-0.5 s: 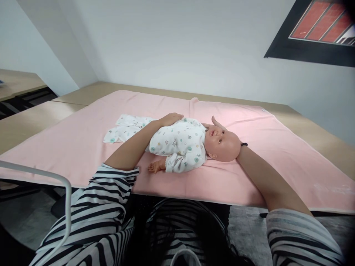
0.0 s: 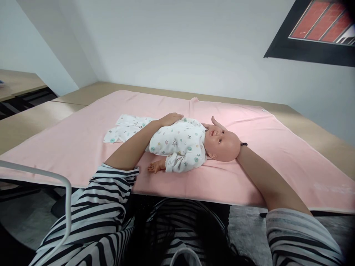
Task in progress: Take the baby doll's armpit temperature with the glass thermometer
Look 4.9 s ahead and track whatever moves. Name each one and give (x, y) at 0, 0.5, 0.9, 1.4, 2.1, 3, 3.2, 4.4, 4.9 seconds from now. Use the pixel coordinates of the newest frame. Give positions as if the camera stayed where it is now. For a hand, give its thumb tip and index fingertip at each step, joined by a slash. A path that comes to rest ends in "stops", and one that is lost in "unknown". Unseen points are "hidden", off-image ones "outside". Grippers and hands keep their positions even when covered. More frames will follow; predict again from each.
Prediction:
right hand: (212, 118)/(199, 123) (216, 116)/(199, 122) stops

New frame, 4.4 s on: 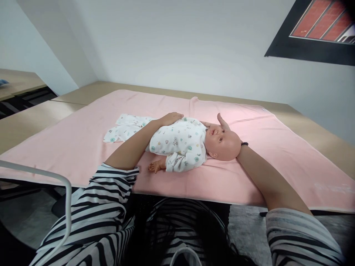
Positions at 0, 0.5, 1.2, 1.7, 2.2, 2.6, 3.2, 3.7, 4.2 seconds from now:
white patterned baby shirt: (181, 144) (181, 144) (181, 144) (178, 143) (177, 144) (177, 150) (179, 149) (179, 150) (178, 152)
left hand: (183, 116)/(183, 119) (183, 115)/(184, 119) (183, 116)/(184, 119) (170, 130)/(172, 130) (154, 136)/(159, 138) (156, 144)/(158, 144) (166, 126)/(169, 116) unknown
right hand: (218, 114)/(199, 122) (218, 114)/(199, 122) (216, 116)/(199, 122) (214, 121)/(202, 121) (216, 146)/(202, 145) (213, 149)/(200, 147) (203, 131)/(199, 123) (202, 124)/(197, 124) (190, 127)/(194, 126)

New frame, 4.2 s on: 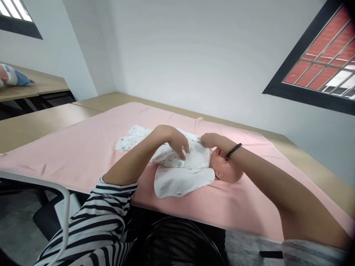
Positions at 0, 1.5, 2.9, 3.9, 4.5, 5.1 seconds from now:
glass thermometer with blue end: hidden (260, 95) outside (213, 100) (210, 122) (230, 150)
left hand: (186, 162)/(189, 154) (164, 54)/(161, 80) (162, 58)/(156, 72) (196, 107)/(195, 101) (194, 119)/(191, 117) (181, 134)/(175, 132)
right hand: (198, 145)/(201, 145) (286, 99)/(282, 99) (258, 96)/(254, 91) (238, 96)/(236, 99) (230, 124)/(230, 122) (235, 147)/(236, 148)

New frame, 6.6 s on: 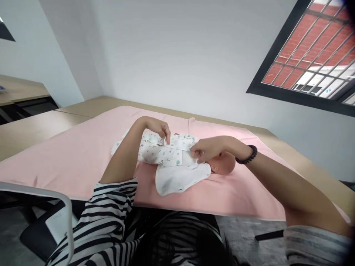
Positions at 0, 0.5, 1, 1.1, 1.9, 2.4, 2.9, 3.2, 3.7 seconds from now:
white patterned baby shirt: (184, 164) (182, 163) (178, 164) (179, 164) (183, 165) (182, 160) (183, 158) (184, 158) (188, 152)
left hand: (161, 139)/(168, 140) (168, 154)/(171, 153) (170, 179)/(176, 164) (169, 180)/(178, 166) (175, 162)/(175, 154) (173, 151)/(171, 148) (167, 144)/(171, 143) (169, 137)/(169, 136) (162, 106)/(162, 98)
right hand: (201, 160)/(198, 158) (189, 178)/(184, 179) (188, 183)/(186, 180) (188, 183)/(183, 179) (185, 151)/(194, 159) (207, 149)/(208, 150) (205, 147)/(204, 147) (196, 145)/(192, 136) (107, 195)/(73, 202)

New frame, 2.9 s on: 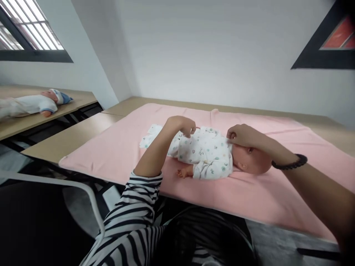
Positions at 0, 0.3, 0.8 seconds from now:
white patterned baby shirt: (205, 152) (206, 152) (209, 146)
left hand: (188, 137)/(191, 136) (189, 130)/(190, 129) (181, 97)/(182, 89)
right hand: (230, 141)/(230, 141) (220, 138)/(215, 128) (134, 183)/(110, 186)

